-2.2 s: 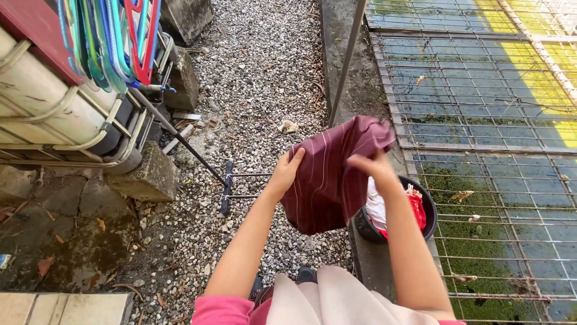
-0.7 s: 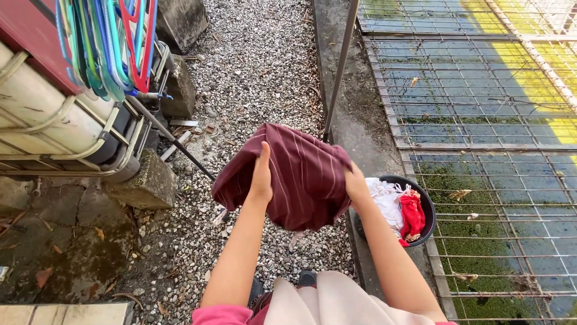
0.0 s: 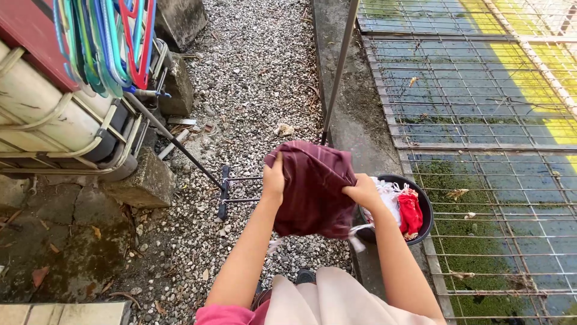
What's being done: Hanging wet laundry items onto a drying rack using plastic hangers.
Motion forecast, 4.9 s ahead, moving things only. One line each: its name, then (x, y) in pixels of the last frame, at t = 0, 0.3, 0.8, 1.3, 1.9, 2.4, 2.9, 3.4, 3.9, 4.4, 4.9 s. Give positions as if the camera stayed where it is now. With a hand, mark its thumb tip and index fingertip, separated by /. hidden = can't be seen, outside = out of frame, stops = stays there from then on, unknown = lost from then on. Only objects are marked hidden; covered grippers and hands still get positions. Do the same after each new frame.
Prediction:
maroon striped drawstring cloth cover: (313, 188) (304, 175) (293, 159) (311, 176) (335, 164) (329, 173) (311, 189) (310, 172) (321, 161) (329, 182) (320, 184)
left hand: (279, 154)/(282, 152) (281, 148)/(275, 138) (282, 147)/(270, 143) (266, 151)/(268, 149) (335, 192)/(322, 167) (316, 168)/(316, 165) (311, 174)/(308, 164) (309, 138)/(301, 129) (316, 135)/(318, 111) (329, 143)/(318, 106) (307, 128)/(300, 106)
right hand: (341, 191)/(343, 186) (354, 164)/(351, 155) (311, 196)/(315, 170) (362, 152)/(351, 147) (358, 132)/(352, 129) (320, 174)/(328, 137) (330, 163)/(328, 144) (322, 151)/(319, 140) (349, 132)/(340, 129) (350, 131)/(339, 103) (341, 123)/(338, 119)

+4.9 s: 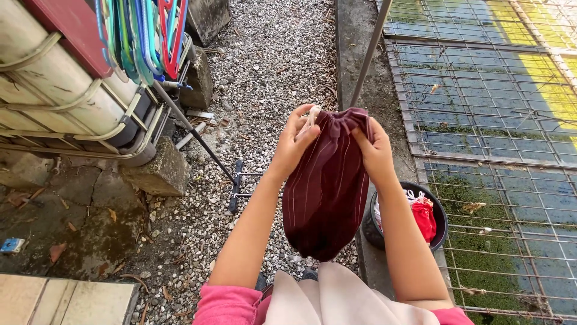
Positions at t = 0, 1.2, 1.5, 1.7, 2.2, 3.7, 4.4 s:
maroon striped drawstring cloth cover: (326, 185) (334, 198) (334, 208) (331, 209) (321, 184) (306, 176) (341, 214)
left hand: (318, 128)/(313, 106) (330, 172)/(329, 163) (339, 164)/(327, 153) (335, 165)/(336, 159) (284, 138)/(289, 138) (255, 150)/(264, 148) (335, 191)/(334, 179)
right hand: (352, 126)/(349, 122) (331, 154)/(329, 154) (341, 159)/(336, 160) (341, 161)/(338, 160) (362, 168)/(362, 160) (378, 170)/(373, 165) (357, 162)/(351, 166)

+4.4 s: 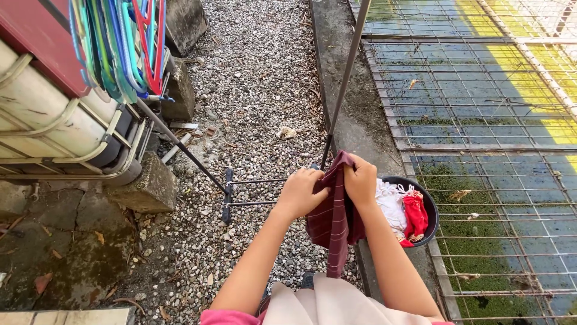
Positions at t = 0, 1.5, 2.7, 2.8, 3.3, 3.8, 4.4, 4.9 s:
maroon striped drawstring cloth cover: (334, 212) (310, 189) (304, 183) (305, 181) (312, 211) (318, 189) (326, 184) (250, 182)
left hand: (326, 190)/(324, 179) (264, 148)/(270, 150) (277, 149)/(286, 157) (277, 150)/(286, 159) (317, 164)/(322, 162) (298, 157)/(305, 157) (309, 171)/(309, 165) (213, 132)/(226, 137)
right hand: (345, 160)/(339, 164) (373, 172)/(363, 174) (369, 157)/(360, 154) (372, 153)/(362, 144) (328, 153)/(327, 154) (356, 146)/(365, 129) (337, 147)/(329, 146) (250, 142)/(251, 135)

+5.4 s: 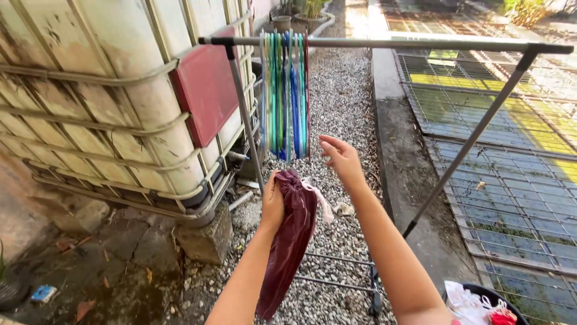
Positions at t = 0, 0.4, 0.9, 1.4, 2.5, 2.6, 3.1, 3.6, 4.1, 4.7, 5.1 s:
maroon striped drawstring cloth cover: (290, 237) (280, 225) (288, 225) (320, 234) (415, 274) (431, 280) (449, 273) (430, 268) (402, 263) (411, 262) (406, 265)
red plastic hanger: (307, 99) (308, 99) (342, 101) (381, 135) (462, 219) (458, 220) (475, 212) (473, 216) (480, 220) (487, 221) (489, 219)
left hand: (276, 180)/(288, 179) (285, 161)/(293, 148) (284, 148)/(309, 140) (324, 157)/(345, 149) (395, 221)/(402, 219) (417, 223)/(417, 223) (454, 252)/(445, 240) (433, 244)/(431, 236) (406, 223)/(401, 217) (417, 225)/(412, 219) (417, 220)/(417, 214)
right hand: (322, 143)/(321, 136) (308, 143)/(311, 136) (347, 135)/(348, 131) (387, 199)/(389, 187) (487, 264)/(480, 274) (485, 265)/(479, 275) (498, 264)/(489, 274) (491, 266)/(483, 273) (506, 259)/(500, 269) (514, 265)/(506, 275) (521, 264)/(512, 273)

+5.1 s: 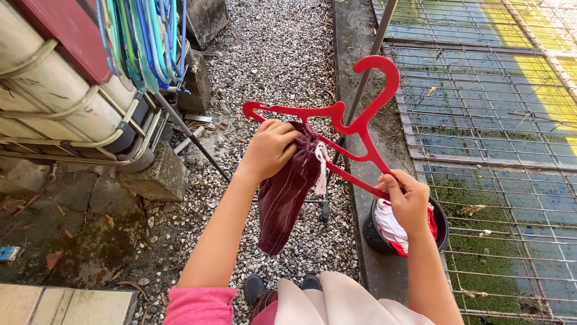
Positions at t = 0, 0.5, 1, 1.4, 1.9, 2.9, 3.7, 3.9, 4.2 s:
maroon striped drawstring cloth cover: (286, 188) (274, 181) (274, 181) (271, 189) (278, 201) (275, 199) (295, 198) (299, 195) (320, 168)
red plastic hanger: (341, 135) (338, 136) (344, 129) (334, 136) (324, 142) (333, 164) (326, 182) (324, 185) (329, 186)
left hand: (296, 144)/(300, 137) (274, 131)/(270, 129) (277, 134)/(286, 132) (283, 142)/(283, 130) (282, 140)/(273, 143) (282, 144)/(270, 153) (296, 161)/(276, 169) (294, 165)/(274, 170) (294, 169)/(272, 174)
right hand: (386, 174)/(380, 183) (383, 173)/(379, 184) (388, 171)/(381, 182) (380, 173)/(375, 182) (379, 172)/(376, 176) (372, 155)/(355, 171) (312, 153)/(307, 154) (318, 135)/(310, 133) (339, 102)/(332, 93)

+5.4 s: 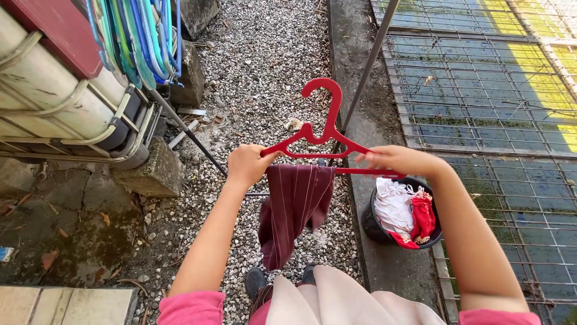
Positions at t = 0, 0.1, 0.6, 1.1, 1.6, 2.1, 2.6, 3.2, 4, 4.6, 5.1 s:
maroon striped drawstring cloth cover: (293, 206) (298, 203) (311, 178) (324, 178) (293, 194) (290, 190) (255, 195) (220, 186) (210, 208) (218, 180) (213, 195)
red plastic hanger: (320, 146) (322, 145) (336, 135) (335, 128) (336, 143) (337, 143) (303, 121) (245, 115) (250, 145) (224, 132) (233, 129)
left hand: (278, 153)/(269, 162) (280, 151)/(273, 159) (307, 165)/(288, 148) (313, 157)/(314, 153) (281, 142)/(275, 142) (267, 163)/(262, 163) (247, 149)/(237, 159) (187, 146)/(182, 154) (190, 161)/(183, 162) (170, 153)/(162, 159) (168, 147)/(161, 151)
right hand: (365, 158)/(360, 161) (373, 162)/(369, 157) (384, 166)/(384, 172) (370, 165)/(372, 178) (379, 175)/(380, 183) (396, 153)/(402, 156) (270, 166)/(286, 162) (256, 161)/(245, 165) (234, 170)/(230, 173) (286, 148)/(282, 150) (305, 140)/(310, 144)

